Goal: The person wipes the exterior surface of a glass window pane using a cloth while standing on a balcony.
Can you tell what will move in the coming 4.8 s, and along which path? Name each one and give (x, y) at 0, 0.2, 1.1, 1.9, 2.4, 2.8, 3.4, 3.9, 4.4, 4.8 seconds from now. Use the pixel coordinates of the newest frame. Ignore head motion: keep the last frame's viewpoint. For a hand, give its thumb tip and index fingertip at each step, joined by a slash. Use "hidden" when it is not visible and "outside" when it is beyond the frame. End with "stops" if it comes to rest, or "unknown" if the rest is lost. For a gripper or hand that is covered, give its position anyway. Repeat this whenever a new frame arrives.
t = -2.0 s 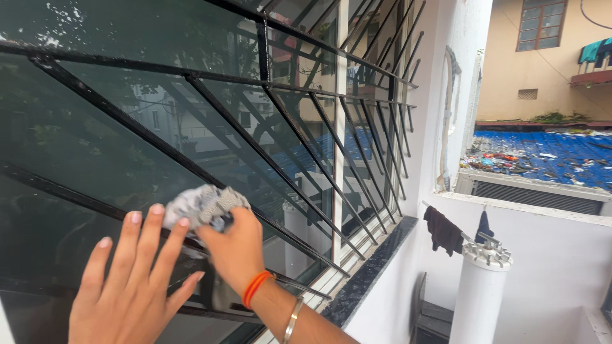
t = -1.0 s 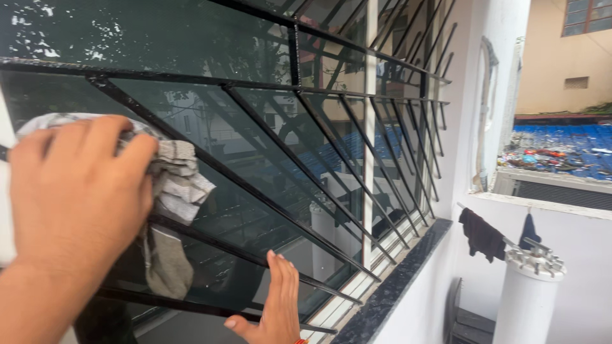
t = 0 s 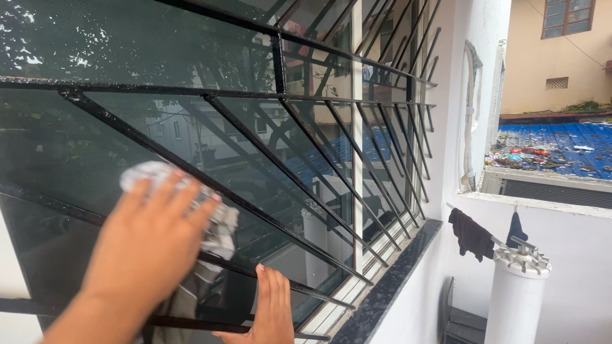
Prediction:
grey-white cleaning cloth: (191, 210) (124, 186) (233, 230) (126, 188) (205, 235) (186, 226) (135, 207) (220, 240) (146, 193) (181, 216)
left hand: (195, 227)/(213, 194) (126, 175)/(121, 139) (253, 262)/(259, 227) (180, 220)/(172, 193) (242, 281)/(228, 270) (183, 263)/(217, 226) (159, 237)/(176, 189) (239, 277)/(247, 242) (150, 239)/(169, 192) unknown
right hand: (211, 325)/(263, 266) (212, 328)/(262, 266) (254, 297)/(262, 271) (207, 323)/(260, 266) (238, 302)/(258, 272) (205, 328)/(258, 269) (206, 325)/(259, 267) (239, 302)/(257, 273) (204, 326)/(255, 267) (216, 333)/(260, 272)

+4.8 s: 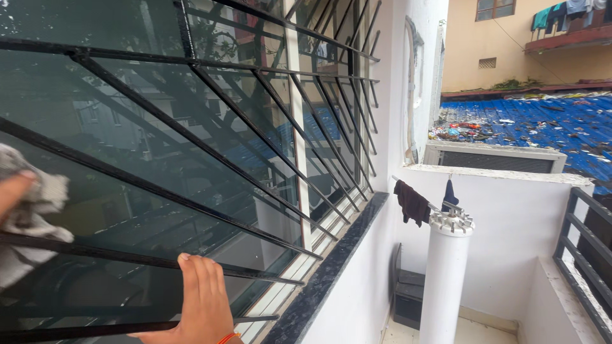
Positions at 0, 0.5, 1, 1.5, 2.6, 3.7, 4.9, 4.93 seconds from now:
grey-white cleaning cloth: (74, 209) (128, 231) outside (102, 225) outside outside (50, 218) (31, 214)
right hand: (140, 333)/(188, 261) (137, 327)/(188, 260) (132, 329)/(186, 256) (136, 328)/(188, 260) (131, 325)/(185, 256) (138, 322)/(190, 255) (131, 326)/(187, 258) (130, 326)/(187, 258)

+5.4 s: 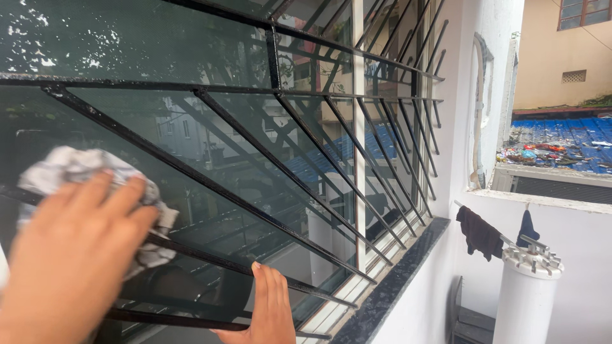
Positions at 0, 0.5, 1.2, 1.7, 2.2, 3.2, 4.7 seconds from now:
grey-white cleaning cloth: (96, 191) (222, 242) (194, 234) (171, 227) (204, 240) (180, 231) (147, 215)
left hand: (129, 231)/(140, 206) (243, 277)/(249, 252) unknown

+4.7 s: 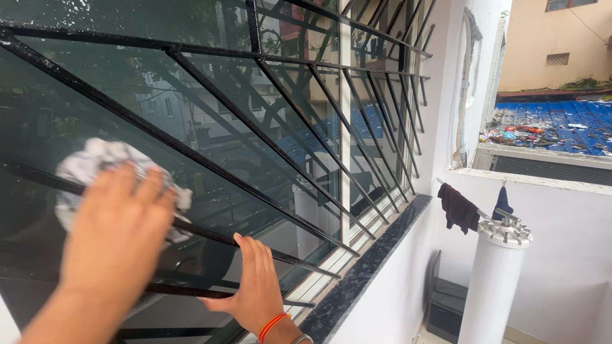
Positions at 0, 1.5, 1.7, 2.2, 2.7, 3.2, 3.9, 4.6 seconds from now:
grey-white cleaning cloth: (120, 182) hidden (154, 184) (205, 218) (87, 166) (83, 162) (214, 215) (66, 166)
right hand: (203, 301)/(240, 235) (212, 301)/(248, 237) (212, 299)/(249, 238) (215, 306)/(248, 238) (206, 302)/(242, 236) (206, 298)/(243, 235) (215, 304)/(249, 238) (206, 297)/(243, 234)

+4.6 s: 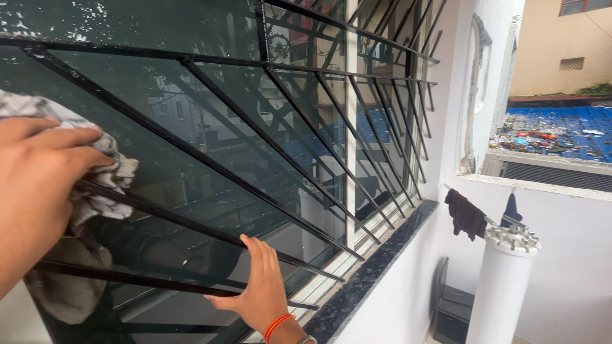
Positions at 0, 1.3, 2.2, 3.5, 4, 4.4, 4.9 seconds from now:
grey-white cleaning cloth: (76, 167) (184, 203) (177, 199) (103, 170) (208, 217) (186, 200) (70, 151)
left hand: (75, 181)/(104, 152) (198, 231)/(212, 213) (192, 233)/(203, 212) (131, 199)/(144, 187) (229, 246)/(236, 222) (205, 230)/(217, 210) (91, 184)/(110, 165)

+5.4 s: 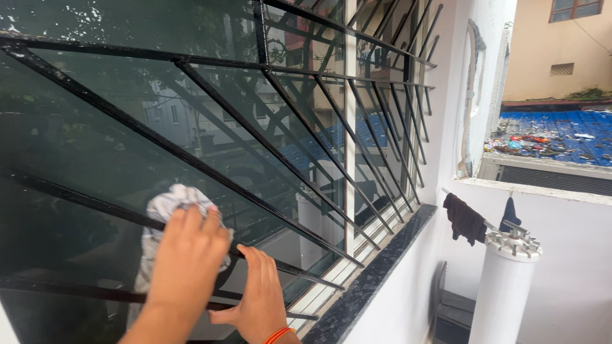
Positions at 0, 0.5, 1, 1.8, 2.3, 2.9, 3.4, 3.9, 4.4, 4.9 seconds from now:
grey-white cleaning cloth: (184, 220) (204, 230) (104, 184) (126, 195) (208, 233) (101, 186) (90, 182) (209, 230) (187, 220) (39, 168)
left hand: (211, 248)/(217, 226) (222, 261)/(231, 237) (123, 220)/(141, 202) (153, 231)/(164, 211) (235, 257)/(239, 233) (126, 222)/(138, 198) (120, 219)/(134, 202) (232, 257)/(239, 231) (206, 249)/(219, 230) (53, 201)/(88, 179)

